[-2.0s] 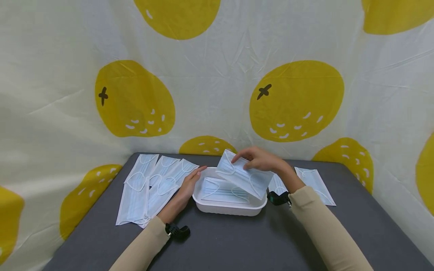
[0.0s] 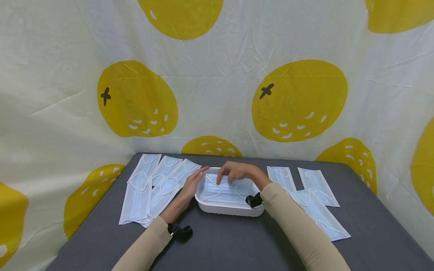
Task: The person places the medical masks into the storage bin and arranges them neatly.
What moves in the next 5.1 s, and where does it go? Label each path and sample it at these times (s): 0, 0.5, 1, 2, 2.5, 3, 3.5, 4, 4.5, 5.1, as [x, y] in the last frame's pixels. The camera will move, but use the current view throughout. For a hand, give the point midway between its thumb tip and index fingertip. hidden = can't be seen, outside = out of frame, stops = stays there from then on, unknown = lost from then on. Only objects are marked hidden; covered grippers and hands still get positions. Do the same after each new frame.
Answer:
right hand: [229, 183] [229, 182] [229, 183] [224, 182] [224, 181] [225, 180] [228, 174] [239, 172] [262, 173] [291, 182]

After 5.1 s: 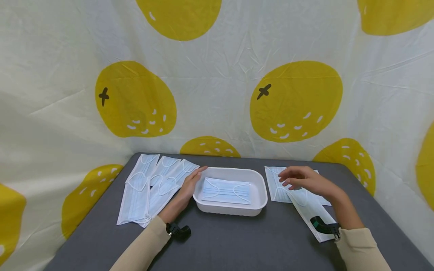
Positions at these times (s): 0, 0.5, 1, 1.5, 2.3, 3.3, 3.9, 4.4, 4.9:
light blue medical mask: [314, 213] [314, 213] [314, 213] [314, 213] [317, 218] [317, 217] [318, 211] [318, 207] [318, 204]
right hand: [288, 180] [304, 183] [312, 190] [320, 194] [322, 195] [319, 202] [316, 198] [316, 195] [315, 191]

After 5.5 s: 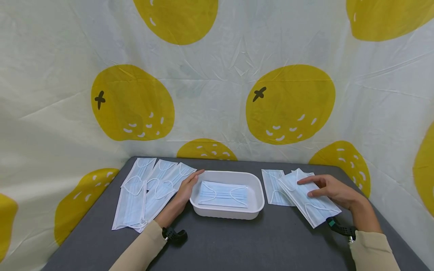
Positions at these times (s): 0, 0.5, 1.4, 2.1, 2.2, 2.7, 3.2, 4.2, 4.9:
light blue medical mask: [309, 198] [307, 196] [304, 193] [300, 191] [300, 191] [300, 190] [298, 188] [288, 188] [285, 187]
right hand: [308, 189] [306, 187] [304, 184] [300, 183] [300, 183] [300, 182] [298, 181] [288, 181] [285, 180]

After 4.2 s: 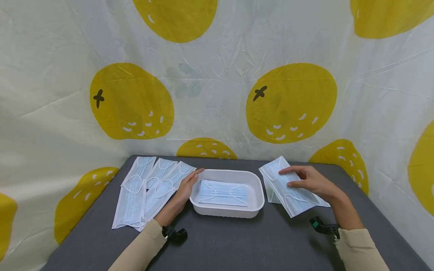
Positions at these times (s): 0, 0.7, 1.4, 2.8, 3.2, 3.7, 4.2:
light blue medical mask: [288, 187] [285, 186] [283, 185] [262, 174] [253, 168] [238, 170] hidden
right hand: [288, 180] [285, 179] [283, 179] [262, 168] [252, 163] [238, 165] unknown

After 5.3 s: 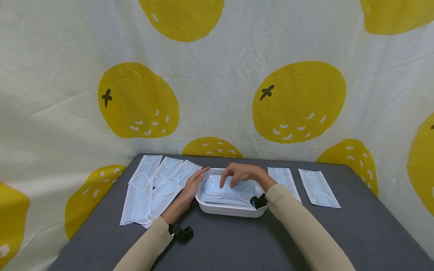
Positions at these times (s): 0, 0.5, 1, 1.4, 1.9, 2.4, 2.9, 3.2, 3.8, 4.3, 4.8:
right hand: [230, 188] [230, 188] [231, 183] [230, 182] [228, 184] [227, 182] [229, 180] [236, 176] [257, 174] [274, 174] [287, 172]

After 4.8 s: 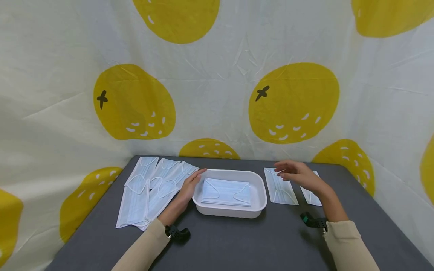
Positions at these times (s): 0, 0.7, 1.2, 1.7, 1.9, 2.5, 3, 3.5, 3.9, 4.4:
right hand: [282, 171] [298, 168] [313, 172] [321, 178] [324, 179] [326, 185] [328, 188] [327, 187] [324, 186] [319, 186]

